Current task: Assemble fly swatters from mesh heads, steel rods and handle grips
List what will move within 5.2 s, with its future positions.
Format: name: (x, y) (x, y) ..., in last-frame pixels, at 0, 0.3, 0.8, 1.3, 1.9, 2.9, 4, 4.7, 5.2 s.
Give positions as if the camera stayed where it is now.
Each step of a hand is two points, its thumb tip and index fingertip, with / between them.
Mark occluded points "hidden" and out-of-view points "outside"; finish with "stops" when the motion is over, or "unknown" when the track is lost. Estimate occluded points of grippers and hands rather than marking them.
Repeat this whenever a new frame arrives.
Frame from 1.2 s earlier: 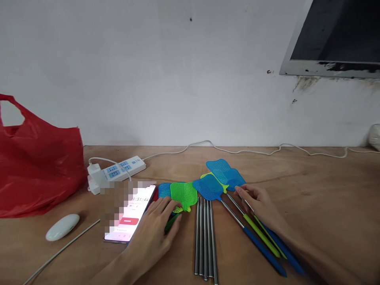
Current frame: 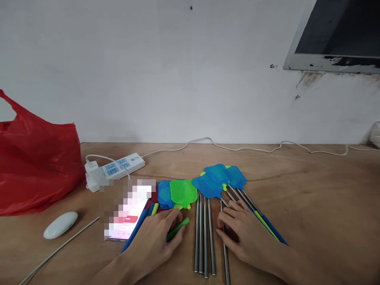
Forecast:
green handle grip: (177, 230) (178, 231) (182, 227) (182, 229) (181, 229) (182, 232) (231, 219) (243, 218) (243, 221)
steel rod: (224, 241) (230, 242) (234, 210) (224, 203) (225, 206) (219, 217) (244, 187) (222, 184) (219, 186)
green mesh swatter head: (183, 193) (183, 193) (183, 193) (183, 193) (183, 193) (183, 193) (183, 205) (184, 215) (186, 217)
left hand: (184, 226)/(181, 229) (186, 227)/(182, 232) (189, 227)/(187, 229) (189, 230)/(188, 229) (188, 227)/(187, 231) (189, 231)/(187, 236) (183, 221)/(186, 215) (181, 241)/(183, 216) (185, 242)/(176, 222)
right hand: (221, 229)/(224, 233) (224, 229)/(221, 226) (234, 198)/(236, 184) (233, 197)/(231, 197) (234, 197)/(231, 201) (223, 217)/(217, 216) (234, 202)/(230, 206) (230, 197)/(222, 206) (228, 199)/(221, 198)

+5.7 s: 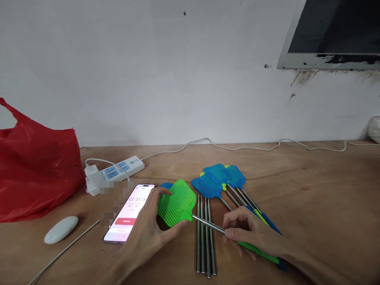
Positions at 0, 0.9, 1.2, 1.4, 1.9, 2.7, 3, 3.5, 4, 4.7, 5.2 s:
green handle grip: (258, 252) (261, 253) (265, 254) (265, 255) (269, 256) (276, 253) (199, 216) (187, 224) (180, 226) (149, 232) (180, 235)
steel rod: (214, 227) (216, 223) (216, 223) (216, 224) (216, 225) (228, 215) (232, 202) (221, 206) (210, 207) (204, 209) (209, 215)
green mesh swatter head: (177, 203) (170, 198) (170, 199) (170, 199) (170, 201) (188, 190) (271, 186) (262, 191) (250, 186) (268, 182) (253, 193)
left hand: (182, 216)/(172, 196) (169, 196)/(161, 179) (169, 198)/(161, 183) (170, 198)/(163, 182) (172, 199)/(167, 183) (176, 202)/(171, 180) (176, 202)/(184, 201) (193, 228)/(191, 237) (191, 225)/(200, 213) (161, 234)/(168, 219) (196, 232)/(199, 230)
right hand: (221, 231)/(225, 243) (220, 228)/(227, 238) (219, 233)/(227, 238) (219, 233)/(226, 239) (217, 235)/(226, 244) (224, 215)/(219, 219) (237, 194)/(234, 198) (238, 189)/(223, 195) (231, 194)/(221, 198) (265, 180)/(260, 182) (244, 194)/(236, 204)

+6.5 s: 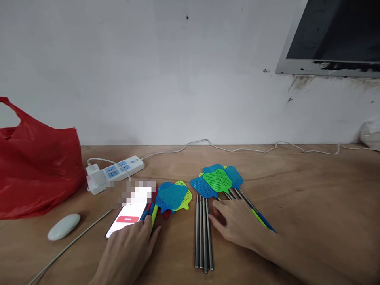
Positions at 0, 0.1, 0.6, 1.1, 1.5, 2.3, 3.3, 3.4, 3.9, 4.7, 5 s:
lime yellow handle grip: (154, 217) (154, 217) (162, 230) (181, 235) (183, 226) (227, 219) (242, 231) stops
steel rod: (210, 233) (210, 233) (211, 234) (224, 203) (223, 197) (232, 179) (226, 190) stops
lime yellow mesh swatter head: (183, 195) (183, 195) (183, 195) (183, 195) (183, 195) (183, 195) (187, 193) (186, 193) (189, 193) (192, 199) (195, 202)
left hand: (152, 228)/(147, 230) (151, 229)/(145, 231) (157, 241)/(153, 253) (168, 254)/(171, 259) (172, 236)/(175, 243) (186, 220)/(190, 225) (184, 214)/(193, 208) (185, 214)/(189, 212) (173, 197)/(173, 198) (183, 203)/(178, 204) (185, 203)/(187, 191)
right hand: (214, 214)/(218, 217) (213, 214)/(217, 218) (207, 213)/(213, 214) (222, 191)/(224, 201) (229, 189)/(225, 194) (226, 183)/(223, 194) (223, 189)/(221, 202) (223, 190)/(222, 202) (227, 186)/(225, 199) stops

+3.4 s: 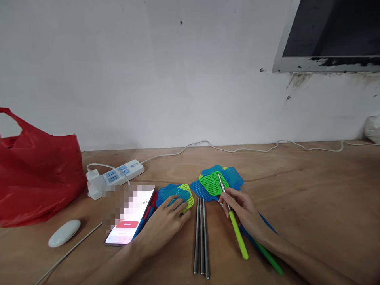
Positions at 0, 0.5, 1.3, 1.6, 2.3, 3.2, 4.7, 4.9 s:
lime yellow handle grip: (238, 235) (239, 232) (240, 234) (240, 235) (247, 235) (255, 253) (255, 257) (256, 259)
steel rod: (224, 192) (227, 188) (227, 190) (227, 190) (224, 194) (208, 229) (213, 219) (215, 222)
lime yellow mesh swatter head: (185, 196) (186, 196) (191, 203) (193, 205) (183, 198) (178, 197) (177, 191) (180, 193)
left hand: (184, 217)/(188, 215) (171, 201)/(171, 202) (182, 207)/(177, 207) (183, 207)/(185, 195) (177, 198)/(177, 193) (180, 198)/(176, 186) (181, 200)/(175, 187) (183, 203)/(177, 189)
right hand: (222, 192)/(221, 204) (226, 188)/(224, 201) (225, 190)/(223, 203) (225, 190)/(223, 204) (223, 192)/(222, 206) (204, 236)/(215, 251) (205, 220)/(207, 234) (205, 220)/(208, 235)

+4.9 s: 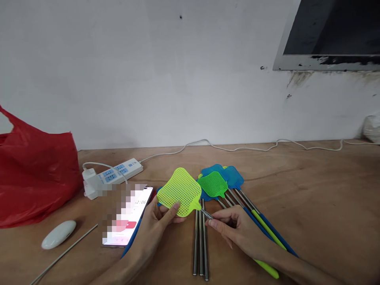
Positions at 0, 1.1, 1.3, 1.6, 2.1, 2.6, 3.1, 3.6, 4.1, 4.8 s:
lime yellow handle grip: (258, 260) (186, 214) (187, 215) (179, 221) (158, 236) (163, 232) (196, 241) (256, 258) (246, 260) (246, 260)
steel rod: (216, 222) (216, 199) (218, 200) (206, 207) (209, 213) (200, 215) (219, 212) (231, 210) (223, 215) (223, 215)
lime yellow mesh swatter head: (179, 192) (252, 185) (257, 185) (250, 187) (268, 190) (249, 196) (249, 181) (214, 174) (206, 186) (206, 186)
blue handle grip: hidden (145, 217) (145, 217) (145, 217) (145, 217) (145, 217) (145, 217) (145, 217) (145, 217) (151, 237)
left hand: (182, 203)/(176, 188) (188, 217)/(186, 222) (188, 220)/(186, 224) (190, 223)/(195, 223) (175, 234)/(180, 235) (177, 229)/(179, 236) (202, 252)/(207, 224) (165, 211)/(158, 225) (142, 218)/(134, 227) (150, 251)/(145, 251)
right hand: (205, 221)/(208, 236) (239, 181)/(227, 191) (237, 185)/(227, 194) (221, 196)/(216, 199) (243, 193)/(239, 197) (239, 194)/(235, 208) (227, 197)/(223, 209) (222, 194)/(230, 208) (220, 199)/(226, 209) (217, 206)/(223, 218)

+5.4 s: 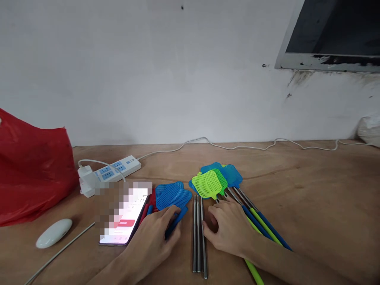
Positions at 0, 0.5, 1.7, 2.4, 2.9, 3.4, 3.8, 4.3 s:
blue handle grip: (176, 222) (169, 218) (178, 223) (181, 227) (222, 208) (218, 216) (245, 219) (245, 227)
steel rod: (204, 237) (202, 239) (219, 197) (215, 208) (249, 183) (229, 184) (224, 179) (218, 186)
blue mesh swatter head: (173, 196) (173, 196) (173, 196) (173, 196) (173, 199) (176, 204) stops
left hand: (179, 221)/(181, 223) (173, 214)/(175, 210) (182, 225)/(186, 220) (185, 229)/(189, 230) (174, 210)/(176, 201) (170, 217)/(176, 205) (168, 208)/(167, 216) (173, 209)/(163, 185)
right hand: (205, 221)/(215, 227) (201, 223)/(209, 228) (221, 193)/(214, 195) (215, 205)/(214, 204) (244, 181)/(239, 185) (222, 196)/(220, 205) (227, 183)/(223, 197) (223, 189)/(219, 206)

